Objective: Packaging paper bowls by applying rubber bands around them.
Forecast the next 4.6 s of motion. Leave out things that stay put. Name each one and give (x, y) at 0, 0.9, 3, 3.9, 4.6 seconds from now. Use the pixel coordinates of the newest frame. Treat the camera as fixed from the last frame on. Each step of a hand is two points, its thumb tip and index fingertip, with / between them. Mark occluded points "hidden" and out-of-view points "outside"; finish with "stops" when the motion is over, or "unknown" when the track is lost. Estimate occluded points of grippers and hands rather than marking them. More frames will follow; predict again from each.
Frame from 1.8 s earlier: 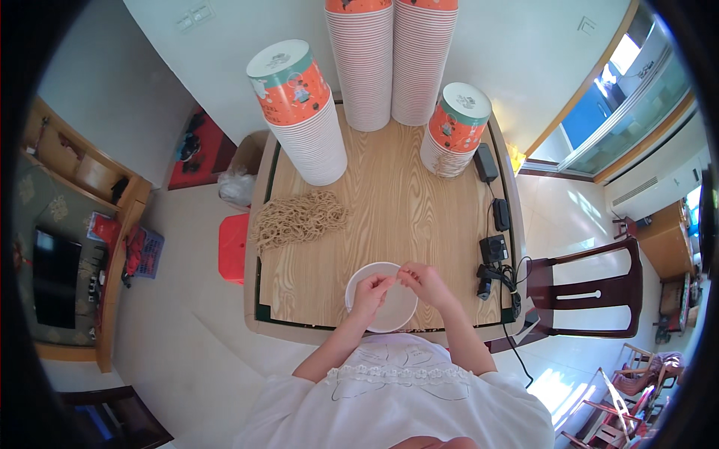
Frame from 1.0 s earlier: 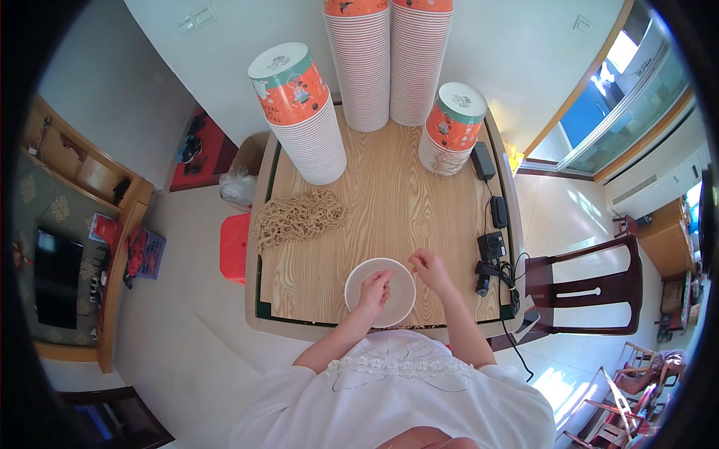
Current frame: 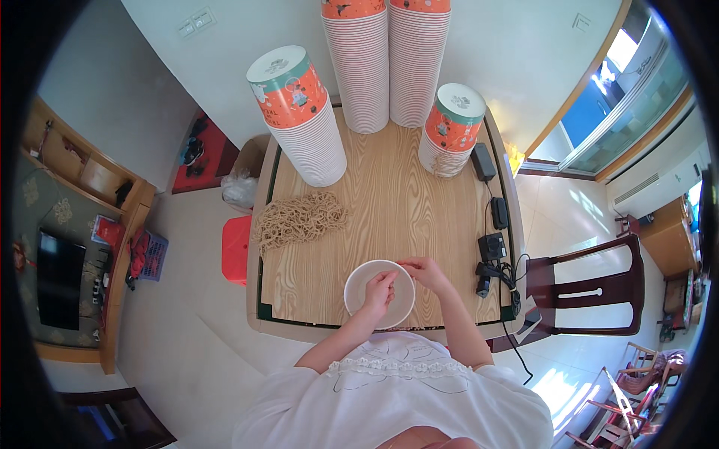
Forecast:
white paper bowl: (380, 295) (403, 305) stops
left hand: (396, 273)/(394, 276) (392, 274)/(390, 270) (395, 267)/(394, 268) (380, 276)/(379, 273) (391, 273)/(395, 269)

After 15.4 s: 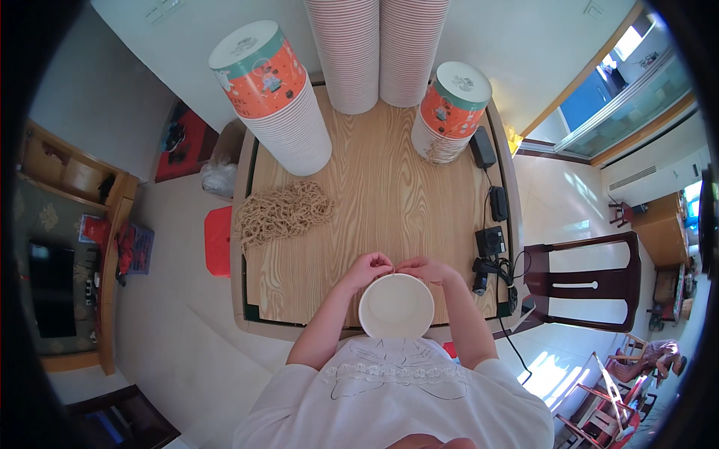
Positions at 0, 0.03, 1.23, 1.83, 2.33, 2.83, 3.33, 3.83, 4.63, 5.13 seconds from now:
right hand: (401, 271)/(396, 273) (400, 272)/(395, 275) (403, 270)/(403, 272) (400, 270)/(395, 272) (397, 275)/(393, 278) (401, 267)/(400, 268) (403, 262)/(403, 261) (406, 260)/(408, 259) (400, 265)/(401, 268) (397, 268)/(400, 270)

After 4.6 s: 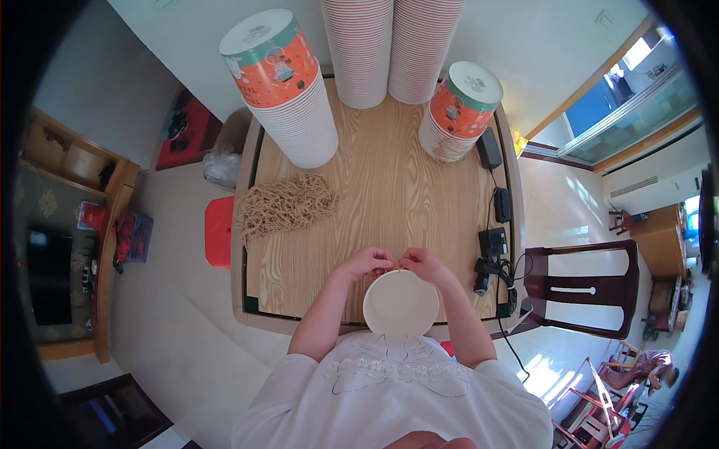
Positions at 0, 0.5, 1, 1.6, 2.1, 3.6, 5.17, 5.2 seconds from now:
white paper bowl: (400, 303) (400, 305) (400, 304) (399, 301) (399, 301) (364, 308) (356, 308) (356, 308)
thin tan twine strand: (398, 266) (397, 268) (397, 267) (394, 259) (392, 262) (370, 285) (378, 283) (379, 282)
left hand: (393, 265)/(394, 266) (393, 270)/(395, 270) (393, 271)/(395, 270) (389, 257)/(390, 256) (381, 262)/(381, 260) (369, 277)/(372, 270) (377, 289)/(373, 283) (377, 289)/(373, 283)
right hand: (403, 262)/(403, 265) (400, 265)/(402, 268) (400, 265)/(402, 268) (395, 262)/(397, 266) (399, 264)/(400, 262) (405, 270)/(408, 263) (384, 281)/(388, 285) (385, 279)/(389, 283)

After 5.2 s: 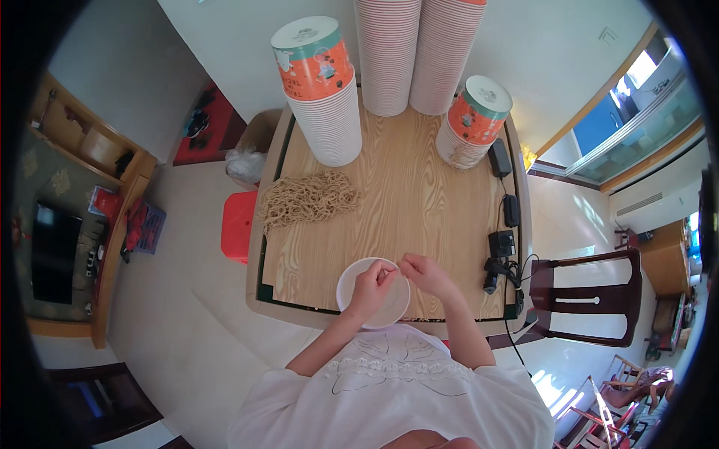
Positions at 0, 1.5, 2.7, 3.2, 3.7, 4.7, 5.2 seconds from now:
white paper bowl: (374, 293) (373, 294) (403, 298) (409, 294) (410, 294) (417, 297) (415, 297)
thin tan twine strand: (397, 269) (397, 272) (404, 295) (397, 294) (396, 293) (407, 291) (403, 296)
left hand: (395, 275)/(391, 270) (394, 276)/(392, 276) (399, 260)/(396, 257) (408, 253)/(409, 255) (411, 251)/(409, 252) (416, 256)/(413, 257) (408, 258)/(407, 259)
right hand: (403, 267)/(406, 272) (407, 272)/(404, 269) (408, 255)/(409, 253) (409, 245)/(411, 248) (410, 241)/(415, 243) (411, 243)/(413, 245) (415, 244)/(416, 247)

